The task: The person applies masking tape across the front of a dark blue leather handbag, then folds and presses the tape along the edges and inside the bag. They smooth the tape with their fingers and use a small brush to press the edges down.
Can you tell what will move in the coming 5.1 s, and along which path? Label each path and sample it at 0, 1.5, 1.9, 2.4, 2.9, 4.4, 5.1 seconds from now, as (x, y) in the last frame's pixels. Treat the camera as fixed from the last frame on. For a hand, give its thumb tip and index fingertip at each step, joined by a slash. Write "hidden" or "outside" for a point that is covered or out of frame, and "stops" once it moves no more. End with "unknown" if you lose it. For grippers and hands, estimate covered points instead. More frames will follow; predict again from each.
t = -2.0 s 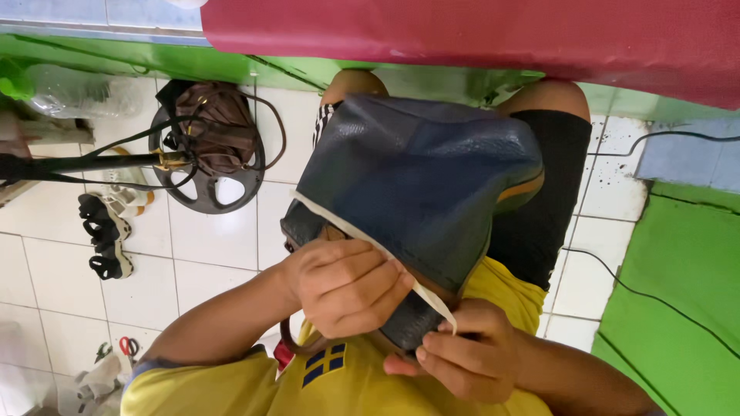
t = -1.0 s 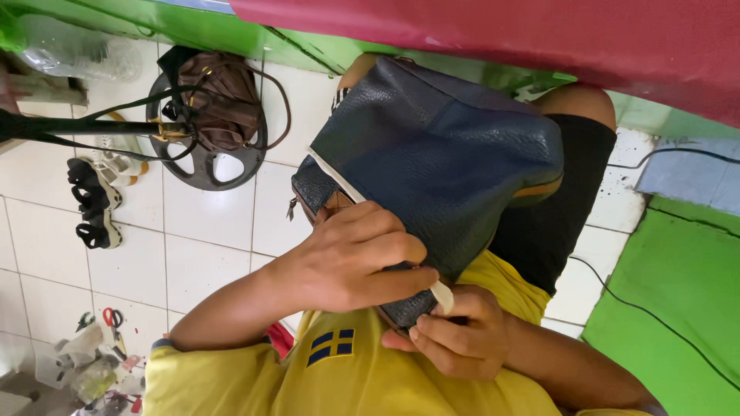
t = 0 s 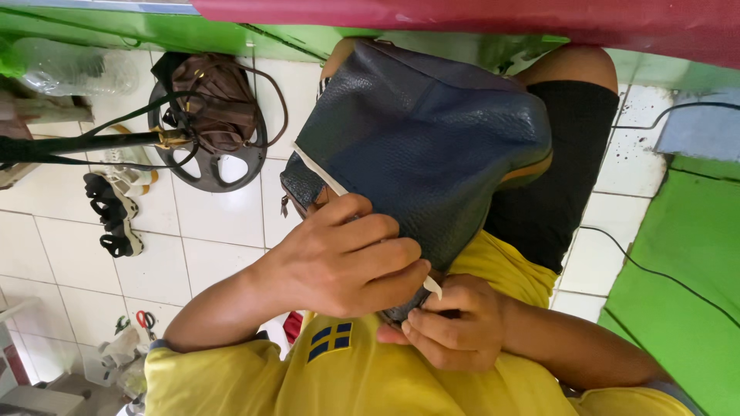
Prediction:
dark blue leather handbag: (416, 162) (418, 161) (420, 161) (422, 161) (424, 160) (431, 153) (427, 152)
strip of masking tape: (338, 188) (394, 235) (374, 209) (373, 205) (379, 210) (381, 202) (371, 219)
left hand: (420, 264)/(419, 267) (408, 249)/(404, 217) (377, 253)/(398, 242) (393, 252)/(412, 241) (423, 267)/(429, 252) (444, 273)/(452, 259) (408, 265)/(419, 268)
right hand: (384, 329)/(406, 329) (381, 332)/(410, 325) (380, 329)/(411, 329) (382, 327)/(413, 327) (385, 330)/(413, 326) (384, 322)/(407, 324) (425, 336)/(454, 285)

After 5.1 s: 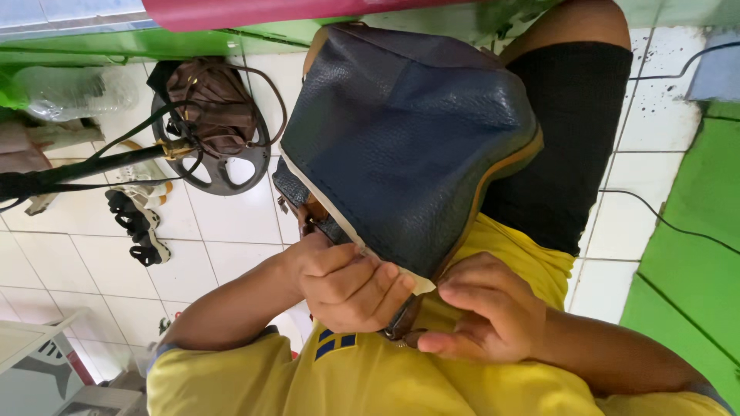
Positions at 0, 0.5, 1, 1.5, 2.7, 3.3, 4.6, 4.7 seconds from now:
strip of masking tape: (350, 233) (352, 236) (352, 238) (347, 228) (383, 255) (347, 211) (360, 214) (358, 214)
left hand: (394, 279)/(407, 280) (391, 282)/(405, 289) (394, 290)/(402, 293) (376, 276)/(397, 273) (378, 244)/(371, 247) (399, 286)/(412, 277) (423, 272)/(418, 271) (420, 274)/(417, 273)
right hand: (423, 347)/(447, 294) (421, 293)/(428, 288) (424, 303)/(424, 302) (425, 301)/(429, 302) (440, 289)/(443, 280) (442, 285)/(443, 282) (439, 276)/(450, 286) (438, 275)/(455, 282)

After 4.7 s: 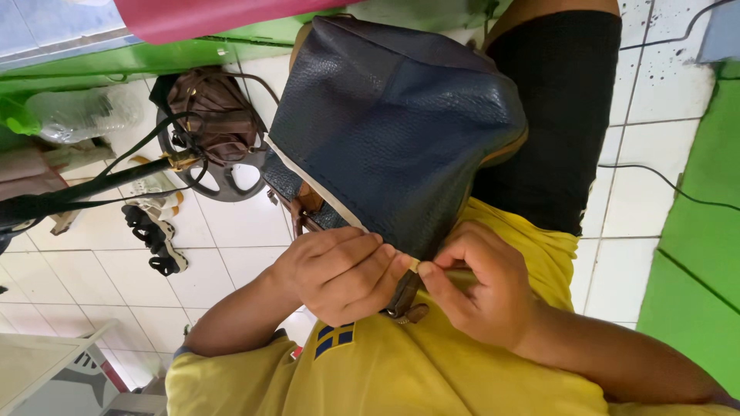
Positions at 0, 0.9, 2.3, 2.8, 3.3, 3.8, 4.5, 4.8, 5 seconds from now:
dark blue leather handbag: (388, 144) (370, 146) (374, 136) stops
strip of masking tape: (339, 208) (320, 195) (329, 187) (331, 186) (330, 187) (330, 187) (334, 183) stops
left hand: (402, 264)/(400, 263) (386, 285)/(396, 271) (382, 244)/(396, 236) (378, 249)/(395, 240) (377, 236)/(394, 231) (378, 251)/(389, 244) (389, 254)/(394, 229) (380, 232)/(392, 226) (381, 249)/(388, 239)
right hand: (424, 264)/(443, 270) (415, 259)/(413, 257) (417, 261)/(419, 249) (416, 261)/(419, 249) (417, 260)/(417, 247) (418, 261)/(418, 249) (423, 256)/(423, 245) stops

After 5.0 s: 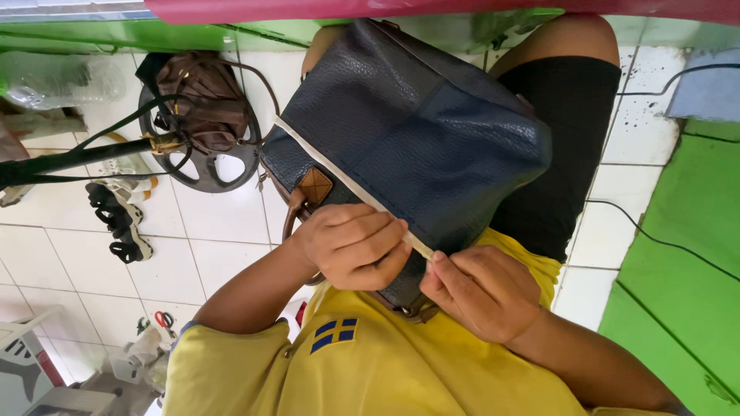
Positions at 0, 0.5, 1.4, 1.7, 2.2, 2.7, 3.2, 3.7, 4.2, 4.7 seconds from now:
dark blue leather handbag: (400, 151) (400, 152) (397, 154) (396, 158) (396, 165) (400, 167) (401, 164) (422, 76) outside outside
strip of masking tape: (351, 185) (351, 187) (347, 187) (348, 187) (354, 190) (355, 187) (374, 189) (392, 171) outside outside
left hand: (397, 259)/(402, 249) (403, 251)/(419, 244) (408, 254)/(413, 253) (396, 238)/(403, 232) (277, 131)/(278, 119) (285, 123)/(292, 120) (293, 124)/(290, 125) (198, 116)/(196, 126) outside outside
right hand: (434, 268)/(434, 257) (428, 271)/(430, 260) (430, 271)/(432, 263) (429, 268)/(431, 260) (430, 266)/(431, 266) (430, 262)/(428, 261) (487, 207)/(500, 170) (725, 156)/(659, 61) outside outside

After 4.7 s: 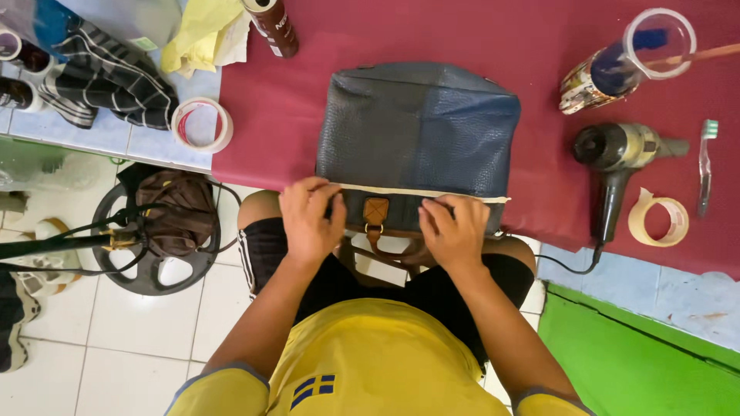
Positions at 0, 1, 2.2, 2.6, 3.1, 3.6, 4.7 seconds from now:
strip of masking tape: (416, 193) (374, 188) (376, 189) (375, 189) (435, 194) (438, 194) (375, 187)
left hand: (338, 194)/(340, 188) (358, 186)/(360, 182) (356, 184)/(351, 191) (356, 190)/(353, 192) (359, 192)/(351, 189) (353, 182)/(324, 166) (327, 181)/(318, 161)
right hand: (422, 209)/(425, 203) (382, 188)/(383, 185) (387, 195)/(390, 191) (385, 193)/(388, 188) (371, 189)/(374, 184) (362, 187)/(374, 179) (381, 188)/(384, 178)

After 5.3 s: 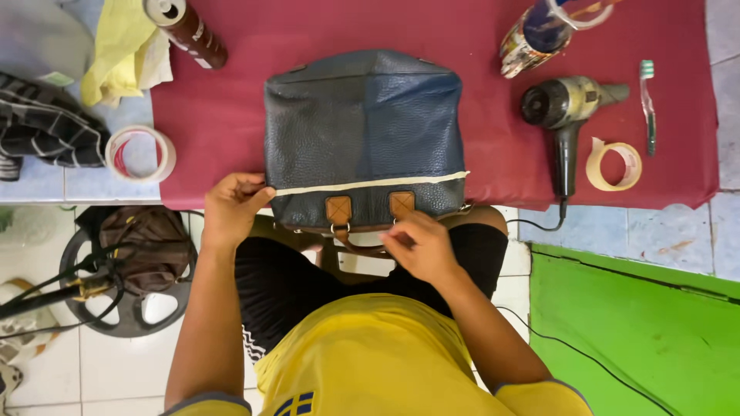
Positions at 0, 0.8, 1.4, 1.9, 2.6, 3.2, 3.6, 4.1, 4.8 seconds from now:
wooden-handled paintbrush: (592, 8) (592, 8) (592, 8) outside outside (648, 9) (466, 135) (304, 193) (296, 186)
left hand: (272, 190)/(261, 179) (359, 231)/(347, 199) (363, 235)/(349, 197) (320, 244)/(298, 213) (337, 230)/(303, 194) (339, 233)/(300, 192) (310, 231)/(277, 199) (300, 226)/(273, 200) (299, 222)/(279, 199)
right hand: (382, 234)/(389, 236) (408, 205)/(416, 188) (418, 199)/(427, 186) (572, 8)/outside outside (686, 14)/(677, 10) (534, 141)/(535, 140) (381, 199)/(386, 192) (374, 187)/(382, 180)

